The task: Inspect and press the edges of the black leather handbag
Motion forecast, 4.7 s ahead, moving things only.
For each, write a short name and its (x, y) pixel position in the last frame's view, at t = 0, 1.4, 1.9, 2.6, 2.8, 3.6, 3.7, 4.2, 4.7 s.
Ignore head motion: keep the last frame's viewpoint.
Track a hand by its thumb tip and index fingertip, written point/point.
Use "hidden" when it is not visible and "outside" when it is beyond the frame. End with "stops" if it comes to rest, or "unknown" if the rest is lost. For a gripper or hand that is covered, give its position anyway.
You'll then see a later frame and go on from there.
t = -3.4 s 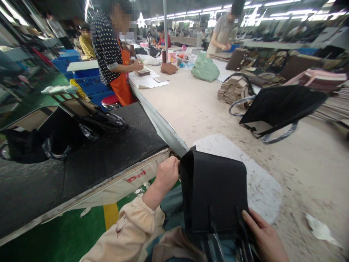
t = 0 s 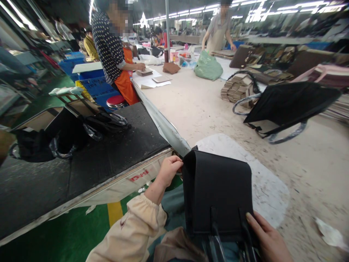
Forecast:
black leather handbag: (220, 194) (219, 194) (220, 193) (220, 193) (219, 193) (226, 187) (228, 190) (247, 198) (244, 198)
left hand: (183, 164)/(184, 166) (179, 160)/(180, 166) (183, 160)/(183, 165) (177, 165)/(184, 159) (179, 170)/(186, 164) (209, 157)/(211, 150) (218, 160)/(218, 148) (241, 143)/(233, 158) (240, 150)/(235, 156)
right hand: (247, 215)/(242, 207) (247, 216)/(243, 205) (246, 214)/(242, 206) (247, 214)/(242, 207) (247, 214)/(243, 206) (250, 205)/(234, 193) (249, 206)/(232, 195) (261, 218)/(243, 204) (257, 215)/(240, 202)

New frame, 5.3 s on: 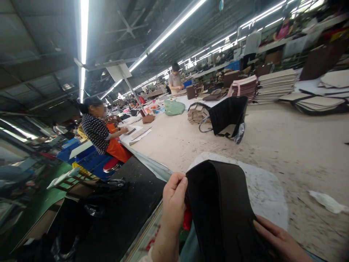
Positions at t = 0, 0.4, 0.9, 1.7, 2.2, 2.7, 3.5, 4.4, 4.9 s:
black leather handbag: (224, 214) (224, 218) (224, 220) (224, 223) (224, 222) (215, 216) (180, 239) (193, 230) (193, 227)
left hand: (184, 180)/(188, 185) (182, 184)/(186, 193) (181, 189)/(185, 195) (180, 194)/(183, 195) (177, 193)/(179, 203) (172, 214)/(182, 209) (145, 248)/(152, 230) (175, 232)/(179, 224) (166, 239)/(173, 224)
right hand: (253, 220)/(242, 211) (255, 221)/(244, 210) (256, 223)/(246, 210) (256, 225)/(248, 213) (257, 225)/(250, 215) (251, 223)/(249, 211) (209, 228)/(215, 241) (192, 188)/(205, 197) (193, 180)/(200, 190)

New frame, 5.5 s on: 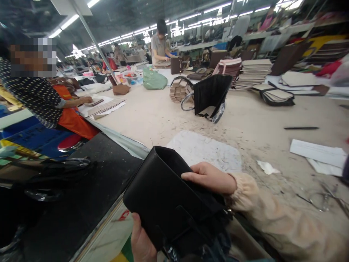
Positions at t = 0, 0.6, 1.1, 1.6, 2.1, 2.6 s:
left hand: (135, 215)/(145, 200) (131, 217)/(142, 201) (130, 219)/(141, 202) (133, 218)/(141, 201) (133, 213)/(139, 201) (128, 214)/(137, 201)
right hand: (183, 178)/(188, 186) (205, 196)/(201, 202) (200, 178)/(212, 191) (217, 208)/(206, 199) (201, 182)/(209, 195) (209, 187)/(200, 187)

